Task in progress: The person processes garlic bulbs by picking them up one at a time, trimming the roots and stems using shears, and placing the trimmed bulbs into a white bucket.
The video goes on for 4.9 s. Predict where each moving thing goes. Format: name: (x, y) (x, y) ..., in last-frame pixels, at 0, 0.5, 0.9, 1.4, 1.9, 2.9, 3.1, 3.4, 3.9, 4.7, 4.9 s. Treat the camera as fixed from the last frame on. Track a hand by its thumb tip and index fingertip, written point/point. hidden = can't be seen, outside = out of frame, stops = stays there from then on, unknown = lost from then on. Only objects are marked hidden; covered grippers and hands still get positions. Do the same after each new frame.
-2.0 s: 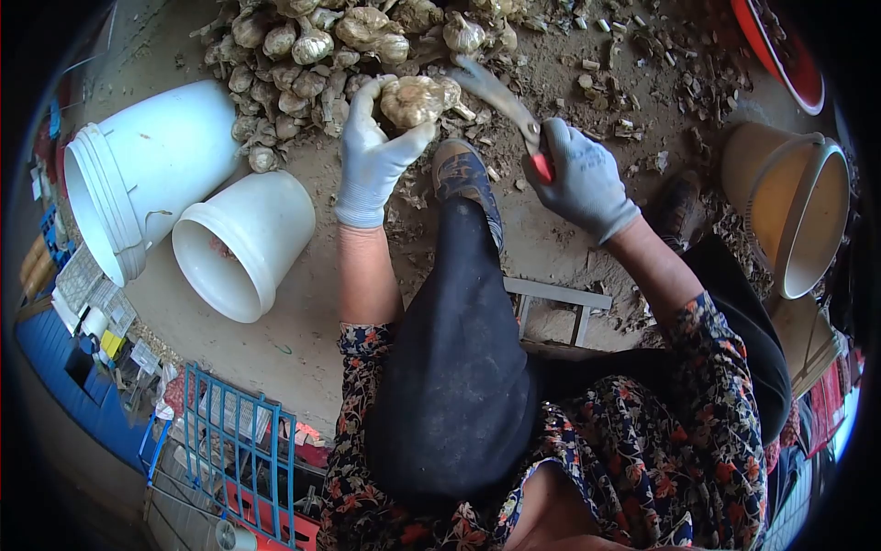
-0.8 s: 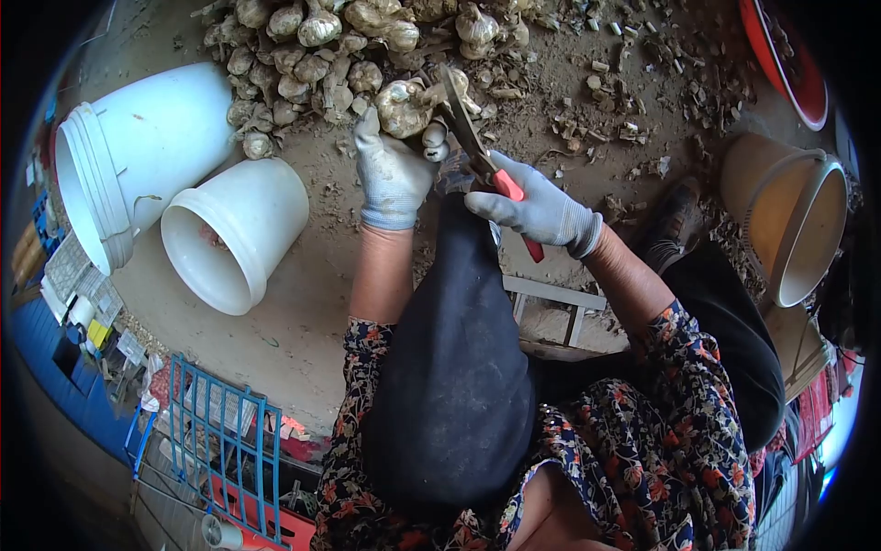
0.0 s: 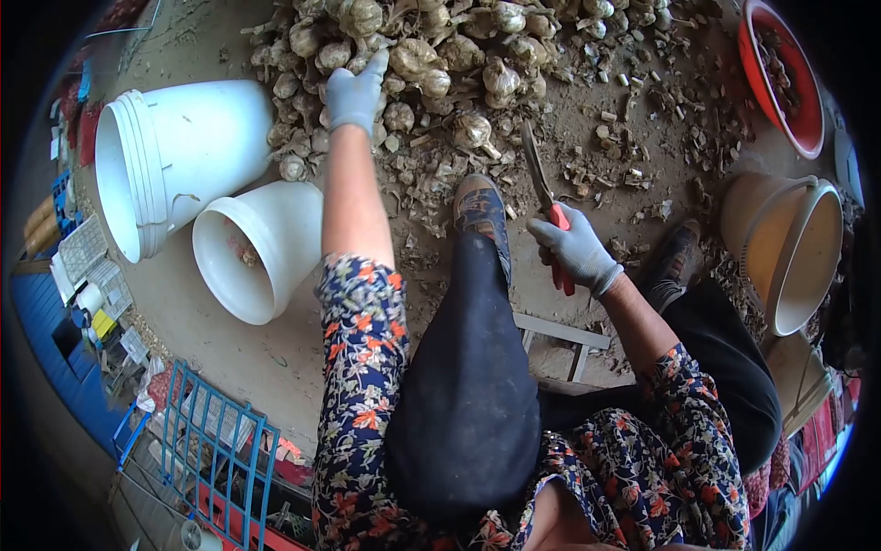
red-handled shears: (546, 201) (482, 166) (552, 153) (557, 156) (559, 189) (561, 218) (557, 212) (571, 213) (582, 209) (540, 232) (557, 237)
garlic bulb: hidden (418, 132) (475, 142) (514, 153) (493, 151) hidden hidden hidden hidden hidden hidden
garlic bulb: hidden hidden hidden hidden hidden (467, 166) (480, 177) (494, 197) (498, 196) (383, 194) (219, 264)
left hand: (377, 66)/(358, 84) (438, 132)/(398, 111) (481, 163)/(469, 114) (524, 164)/(511, 130) (512, 176)/(491, 124) (489, 174)/(463, 151) (504, 199)/(482, 153) (508, 227)/(502, 164) (516, 222)/(505, 172) (385, 200)/(359, 181) (252, 226)/(224, 230)
right hand: (528, 225)/(543, 234) (483, 199)/(504, 185) (524, 167)/(524, 183) (527, 182)/(528, 172) (571, 217)/(586, 191) (567, 242)/(576, 230) (570, 239)/(578, 209) (582, 234)/(594, 202) (584, 233)/(600, 222) (518, 251)/(524, 268) (538, 253)/(548, 265)

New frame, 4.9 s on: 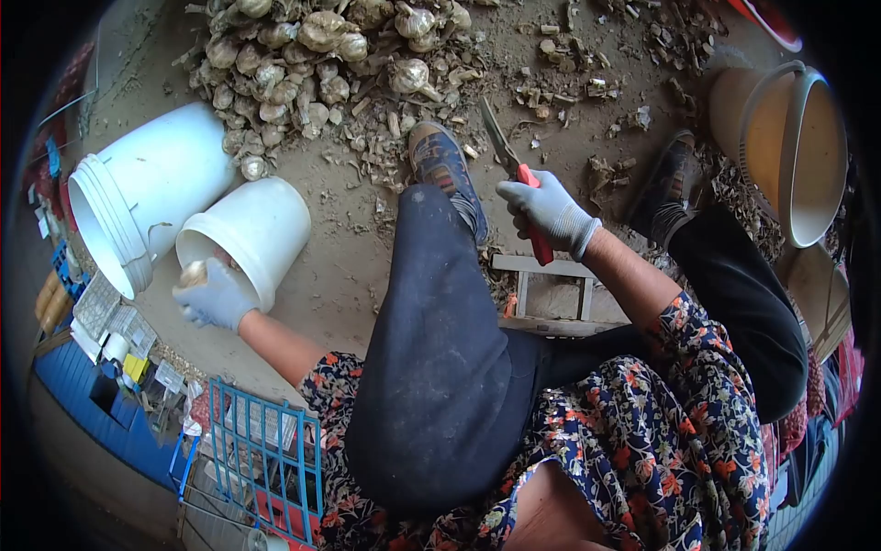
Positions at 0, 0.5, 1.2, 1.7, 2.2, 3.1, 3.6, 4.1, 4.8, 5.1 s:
red-handled shears: (513, 165) (522, 124) (515, 116) (511, 121) (542, 133) (528, 141) (491, 152) (458, 139) (495, 135) (502, 172)
garlic bulb: (409, 76) (418, 78) (441, 74) (444, 84) (441, 90) (191, 279) hidden hidden hidden hidden
garlic bulb: hidden hidden hidden hidden hidden hidden (324, 123) (386, 124) (406, 111) (361, 106)
left hand: (214, 235)/(192, 246) (445, 87)/(404, 66) (471, 105)/(415, 45) (470, 106)/(428, 57) (472, 111)/(433, 69) (203, 253)/(191, 259) (341, 120)/(316, 113) (420, 149)/(365, 98) (436, 127)/(386, 90) (378, 121)/(350, 88)
right hand: (495, 186)/(511, 198) (527, 154)/(542, 137) (519, 152)/(540, 122) (516, 155)/(534, 134) (542, 161)/(558, 152) (514, 168)/(525, 177) (490, 174)/(506, 164) (463, 168)/(481, 135) (501, 161)/(515, 150) (500, 202)/(518, 184)

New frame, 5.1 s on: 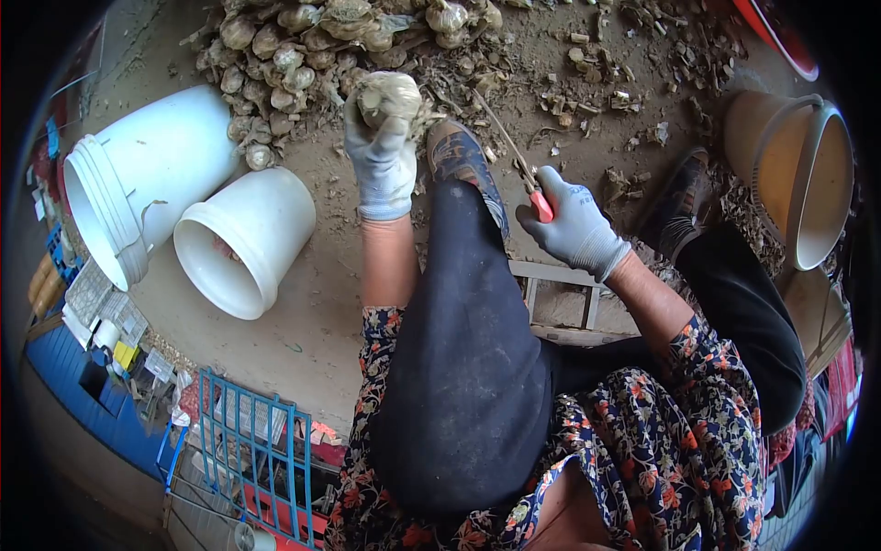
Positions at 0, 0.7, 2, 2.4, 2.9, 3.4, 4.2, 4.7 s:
red-handled shears: (529, 180) (480, 157) (489, 153) (465, 150) (432, 149) (460, 147) (470, 158) (485, 187)
garlic bulb: hidden hidden (244, 131) (315, 155) (334, 141) (369, 133) (395, 141) (370, 135)
left hand: (409, 117)/(377, 79) (421, 132)/(392, 82) (266, 136)/(258, 140) (336, 157)/(308, 147) (369, 150)/(320, 123) (406, 151)/(353, 111) (432, 154)/(379, 113) (381, 155)/(359, 117)
right hand: (526, 211)/(544, 193) (462, 187)/(462, 177) (478, 186)/(490, 189) (465, 181)/(480, 170) (450, 176)/(457, 141) (477, 176)/(485, 142) (482, 184)/(502, 162) (475, 224)/(496, 197)

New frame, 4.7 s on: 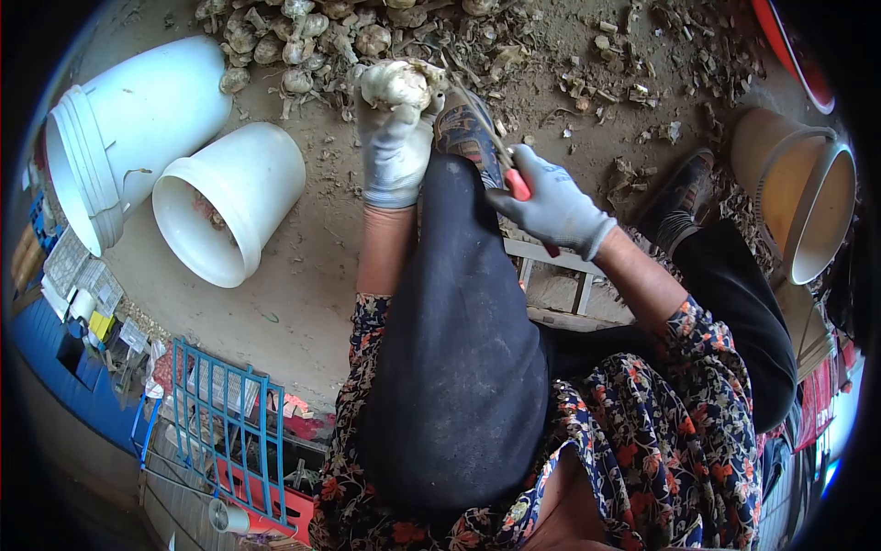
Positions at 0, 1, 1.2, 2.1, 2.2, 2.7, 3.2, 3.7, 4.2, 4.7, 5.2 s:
red-handled shears: (504, 157) (489, 130) (444, 114) (573, 147) (609, 121) (468, 96) (526, 127) (490, 127) (471, 118) (470, 123) (477, 143)
garlic bulb: (297, 80) (311, 82) (325, 95) (442, 57) (330, 21) (358, 49) hidden hidden hidden hidden hidden
garlic bulb: hidden (359, 81) (359, 81) (359, 81) (359, 81) (359, 81) (359, 81) (376, 94) (375, 102) (387, 99) (352, 103)
left hand: (408, 108)/(385, 68) (329, 87)/(300, 78) (350, 107)/(314, 79) (475, 111)/(414, 27) (414, 78)/outside (371, 87)/(323, 9) (234, 148)/(228, 149) (389, 100)/(361, 81) (400, 119)/(366, 75) (414, 123)/(377, 76) (383, 110)/(348, 83)
right hand: (492, 193)/(513, 169) (492, 157)/(508, 145) (462, 148)/(470, 108) (575, 190)/(603, 170) (595, 163)/(614, 152) (437, 170)/(454, 146) (510, 159)/(522, 167) (504, 154)/(521, 143) (489, 152)/(504, 128) (483, 149)/(496, 116) (478, 173)/(497, 142)

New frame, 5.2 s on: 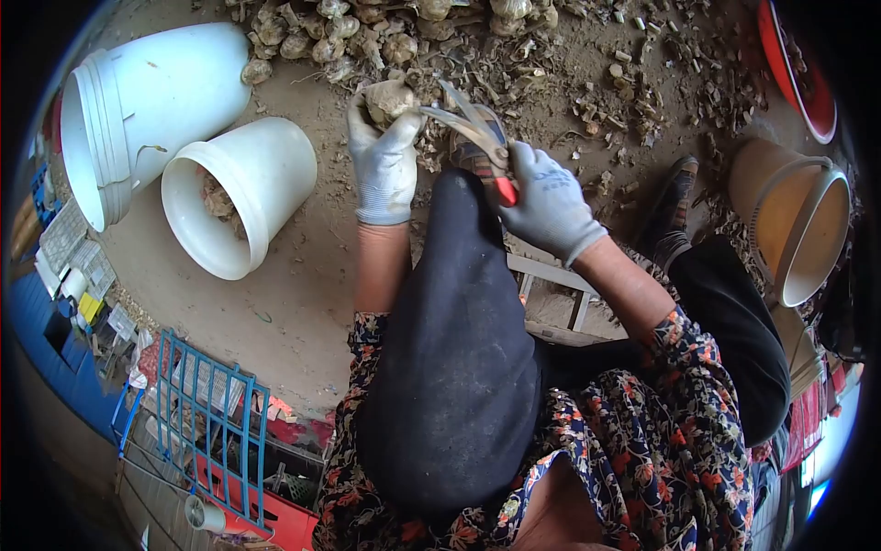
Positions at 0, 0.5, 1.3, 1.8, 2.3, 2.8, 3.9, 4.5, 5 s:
red-handled shears: (497, 156) (521, 149) (508, 147) (461, 140) (488, 138) (470, 130) (482, 155) (481, 156) (488, 183)
garlic bulb: (390, 102) (194, 209) hidden hidden hidden hidden hidden hidden hidden
garlic bulb: (399, 50) (399, 50) (330, 122) (384, 119) (373, 122) (369, 128) (315, 158) (376, 180) (390, 177)
left hand: (416, 113)/(382, 84) (217, 187)/(186, 199) (358, 123)/(332, 117) (410, 121)/(395, 113) (403, 126)/(377, 108) (401, 136)/(372, 106) (348, 160)/(317, 131) (390, 197)/(390, 152) (405, 186)/(413, 163)
right hand: (496, 184)/(515, 157) (509, 167)/(528, 169) (510, 176)/(532, 168) (466, 165)/(488, 144) (498, 169)/(513, 146) (492, 157)/(495, 113) (490, 183)/(504, 162) (507, 171)/(501, 131) (500, 206)/(508, 180)

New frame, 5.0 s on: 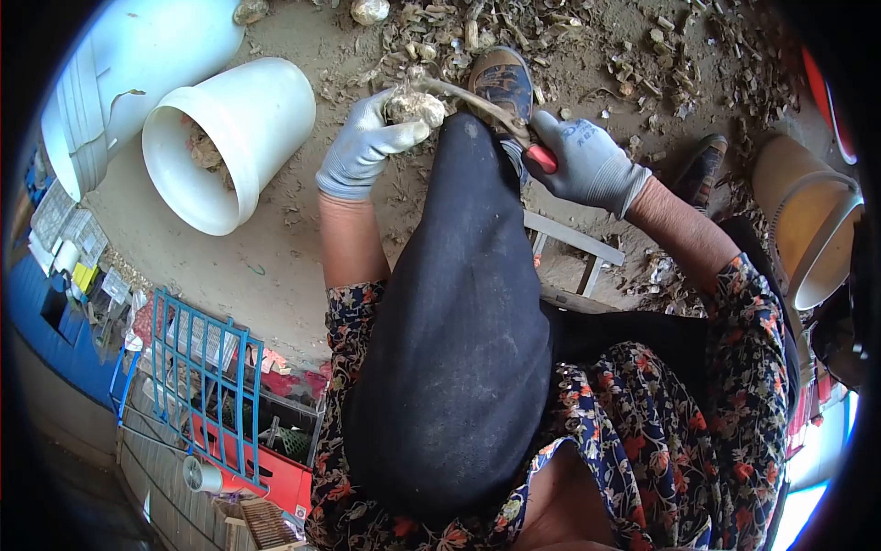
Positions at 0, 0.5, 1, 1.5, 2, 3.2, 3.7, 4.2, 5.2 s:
red-handled shears: (518, 131) (535, 98) (527, 99) (492, 71) (523, 92) (614, 129) (798, 81) outside (597, 21)
garlic bulb: (414, 110) (306, 111) hidden hidden hidden hidden hidden hidden hidden
garlic bulb: (369, 10) (369, 10) (363, 3) (402, 47) (431, 32) (449, 117) (316, 92) outside hidden
left hand: (425, 126)/(434, 101) (277, 133)/(261, 118) (393, 8)/outside (428, 57)/(390, 46) (445, 64)/(422, 8) (519, 160)/(450, 51) (406, 184)/outside outside (191, 28)/(147, 35)
right hand: (530, 157)/(541, 130) (530, 120)/(549, 120) (526, 125)/(549, 122) (500, 97)/(527, 75) (531, 127)/(549, 94) (607, 197)/(641, 170) (785, 153)/(803, 127) (642, 48)/(666, 8) (603, 52)/(619, 51)

